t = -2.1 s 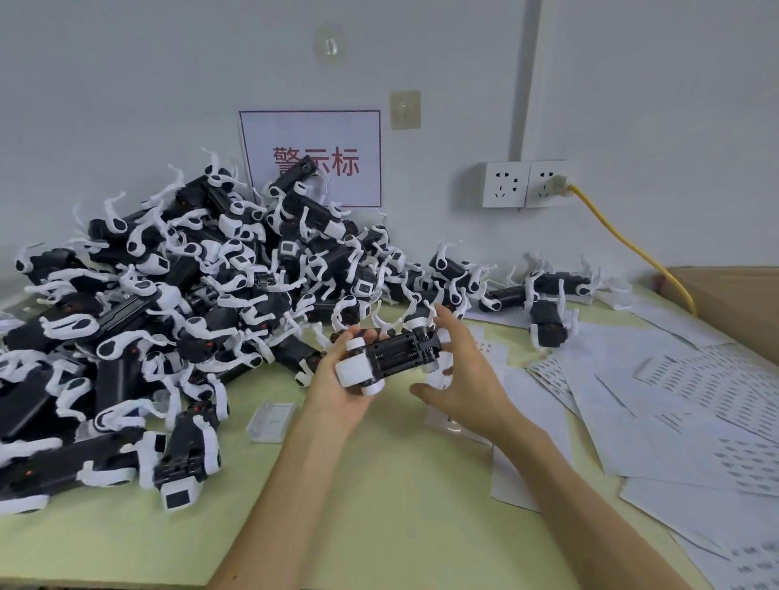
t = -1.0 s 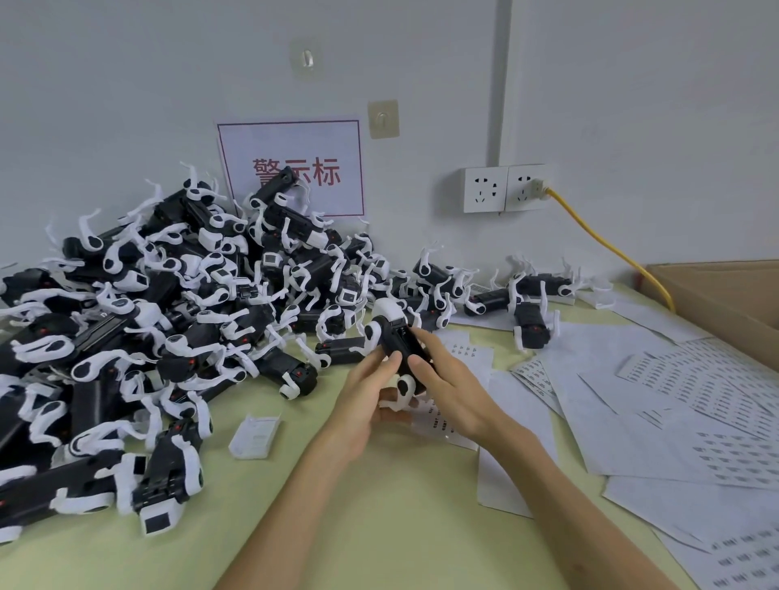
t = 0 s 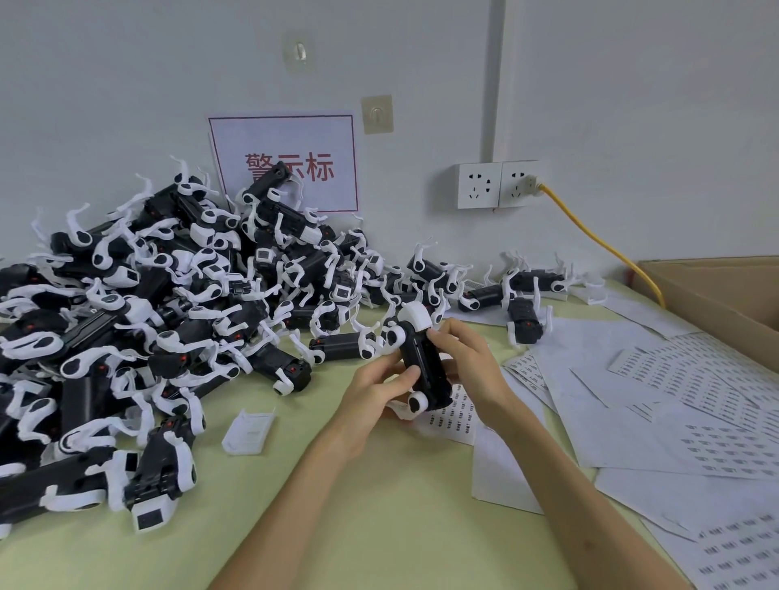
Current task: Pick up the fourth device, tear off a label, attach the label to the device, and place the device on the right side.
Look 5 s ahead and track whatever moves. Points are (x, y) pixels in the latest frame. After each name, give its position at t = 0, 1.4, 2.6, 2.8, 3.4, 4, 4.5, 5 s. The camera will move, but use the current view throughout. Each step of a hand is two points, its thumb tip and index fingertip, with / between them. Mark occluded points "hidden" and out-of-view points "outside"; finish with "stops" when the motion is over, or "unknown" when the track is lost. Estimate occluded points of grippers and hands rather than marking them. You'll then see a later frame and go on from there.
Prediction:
black and white robot dog toy: (422, 361) (350, 354) (370, 359) (367, 359) (371, 356) (372, 360) (370, 359) (384, 361)
white sheet of small labels: (449, 409) (436, 378) (432, 387) (429, 383) (430, 382) (431, 387) (432, 389) (438, 398)
left hand: (420, 368)/(433, 352) (380, 340)/(383, 349) (403, 372)/(388, 386) (406, 366)/(397, 377) (400, 375)/(396, 390) (397, 380)/(386, 391) (410, 377)/(399, 389) (402, 389)/(398, 386)
right hand: (427, 333)/(440, 353) (415, 392)/(416, 358) (410, 366)/(414, 366) (413, 358)/(409, 360) (412, 365)/(405, 357) (410, 369)/(406, 370) (413, 367)/(415, 370) (417, 363)/(416, 371)

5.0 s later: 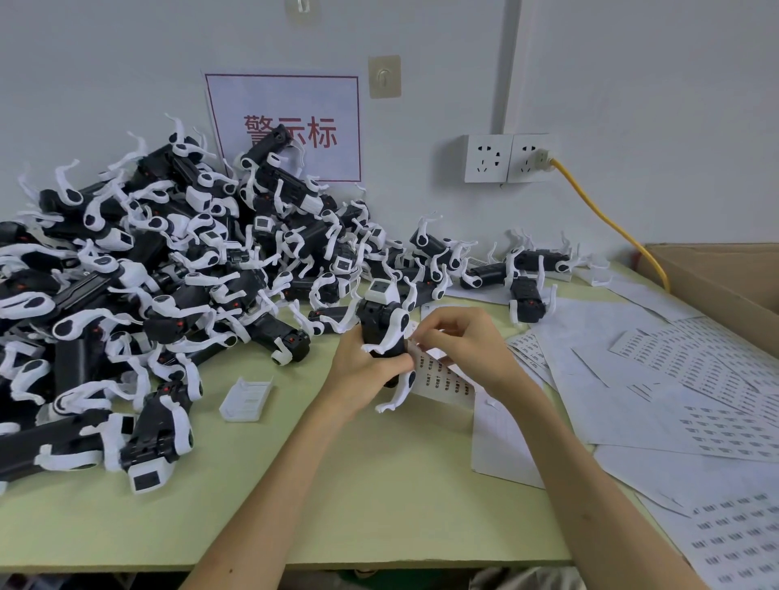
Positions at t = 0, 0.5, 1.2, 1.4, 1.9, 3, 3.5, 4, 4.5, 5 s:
black and white robot dog toy: (385, 333) (355, 325) (366, 324) (365, 324) (364, 315) (407, 334) (390, 320) (395, 323) stops
small printed sticker label: (414, 339) (417, 313) (421, 316) (418, 319) hidden hidden (419, 309) stops
left hand: (402, 362)/(398, 359) (387, 337)/(391, 340) (400, 338)/(413, 328) (400, 337)/(411, 328) (373, 299)/(396, 305) (414, 329)/(426, 333) (389, 313)/(403, 303) (404, 326)/(402, 311) (411, 328)/(401, 309) (412, 328)/(402, 308)
right hand: (419, 336)/(417, 344) (435, 329)/(423, 297) (418, 326)/(418, 315) (417, 327)/(421, 328) (398, 325)/(404, 294) (458, 283)/(454, 272) (422, 311)/(422, 314) stops

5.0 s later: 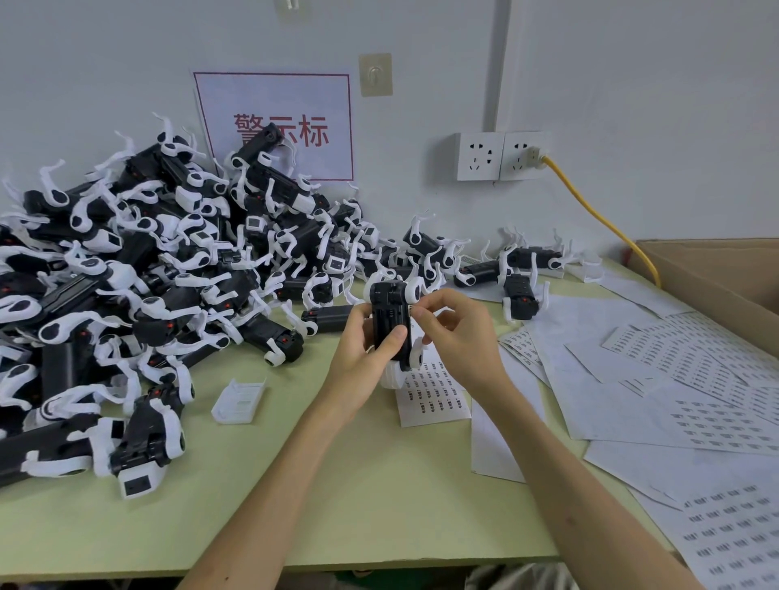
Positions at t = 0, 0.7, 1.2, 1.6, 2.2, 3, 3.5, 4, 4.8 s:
black and white robot dog toy: (391, 325) (390, 326) (392, 334) (394, 339) (385, 341) (376, 343) (374, 343) (396, 361) outside
small printed sticker label: (409, 310) (409, 314) (398, 313) (402, 319) (399, 322) hidden hidden (417, 325) hidden
left hand: (405, 327)/(395, 306) (404, 331)/(393, 311) (397, 317)/(426, 324) (410, 321)/(428, 319) (397, 309)/(423, 327) (394, 311)/(405, 332) (372, 304)/(408, 324) (399, 343)/(432, 338) (302, 327)/(281, 312)
right hand: (415, 308)/(415, 314) (411, 312)/(419, 328) (411, 309)/(407, 325) (404, 320)/(412, 327) (403, 325)/(411, 327) (431, 309)/(439, 311) (434, 308)/(441, 312) (431, 332)/(407, 300) (591, 286)/(571, 267)

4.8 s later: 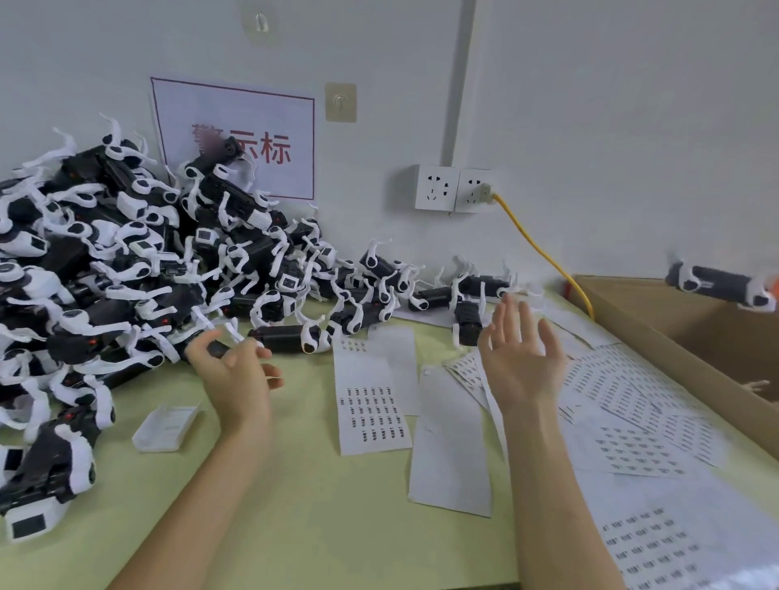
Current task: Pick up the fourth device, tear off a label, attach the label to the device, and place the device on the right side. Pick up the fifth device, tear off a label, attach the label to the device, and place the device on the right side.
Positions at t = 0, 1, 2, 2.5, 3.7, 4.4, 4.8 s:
black and white robot dog toy: (213, 349) (347, 328) (334, 343) (340, 362) (297, 359) (317, 379) (304, 371)
left hand: (246, 348)/(224, 331) (357, 378)/(358, 404) (323, 346)/(345, 339) (344, 357)/(355, 353) (314, 336)/(328, 356) (349, 395)/(338, 389) (337, 387)/(330, 385)
right hand: (529, 318)/(513, 299) (376, 332)/(345, 345) (337, 348)/(336, 325) (350, 338)/(346, 327) (359, 384)/(352, 364) (356, 374)/(358, 337) (349, 373)/(345, 368)

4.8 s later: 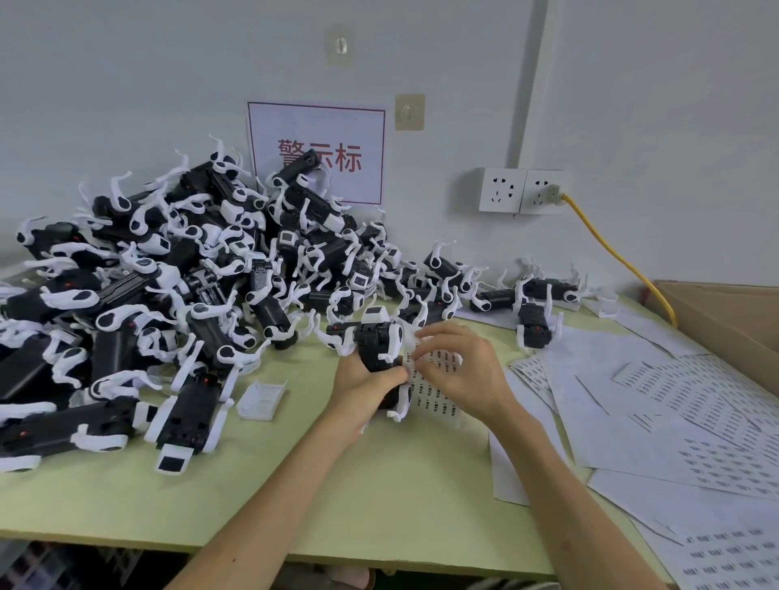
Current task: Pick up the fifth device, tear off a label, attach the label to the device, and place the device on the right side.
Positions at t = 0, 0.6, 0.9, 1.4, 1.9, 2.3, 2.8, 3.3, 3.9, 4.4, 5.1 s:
black and white robot dog toy: (380, 356) (384, 357) (387, 359) (382, 357) (387, 358) (384, 359) (373, 352) (375, 352) (380, 354) (367, 347) (392, 331)
white sheet of small labels: (436, 380) (436, 385) (438, 389) (433, 389) (436, 393) (437, 385) (435, 415) stops
left hand: (406, 376)/(399, 373) (413, 368)/(410, 356) (414, 372)/(408, 357) (406, 370)/(404, 353) (408, 381)/(403, 359) (409, 380)/(403, 366) (400, 360)/(401, 352) (404, 359)/(407, 347) (409, 364)/(410, 351) (374, 319)/(391, 339) (413, 350)/(402, 349)
right hand: (417, 364)/(413, 358) (419, 358)/(411, 351) (425, 356)/(415, 362) (413, 362)/(413, 360) (417, 358)/(417, 364) (442, 336)/(434, 339) (446, 347)/(431, 319) (426, 344)/(424, 333) (423, 348)/(427, 348) (426, 329)/(427, 320) (424, 322)/(415, 327)

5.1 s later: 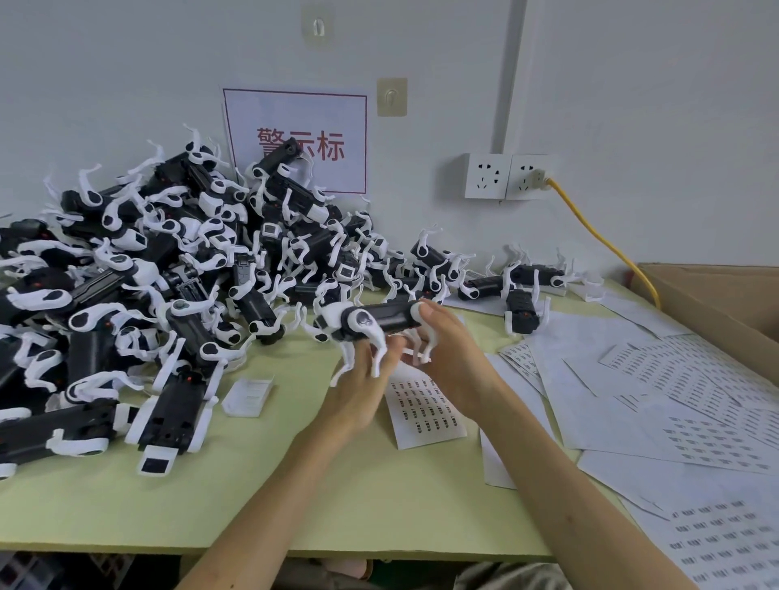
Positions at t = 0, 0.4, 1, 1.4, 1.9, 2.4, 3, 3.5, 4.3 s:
black and white robot dog toy: (380, 321) (422, 325) (399, 338) (383, 333) (390, 335) (393, 336) (392, 338) stops
small printed sticker label: hidden hidden hidden (420, 319) (410, 319) (410, 319) (410, 322) stops
left hand: (401, 339)/(391, 339) (372, 314)/(400, 332) (400, 337)/(417, 335) (383, 331)/(397, 332) (395, 336)/(398, 328) (399, 341)/(397, 330) (399, 343)/(392, 328) (399, 346)/(390, 329) (399, 337)/(411, 333)
right hand: (411, 311)/(403, 316) (452, 292)/(431, 296) (454, 294)/(437, 298) (426, 316)/(427, 324) (411, 323)/(411, 331) (412, 321)/(409, 330) (412, 323)/(410, 329) (412, 324)/(410, 330) (402, 325)/(409, 333)

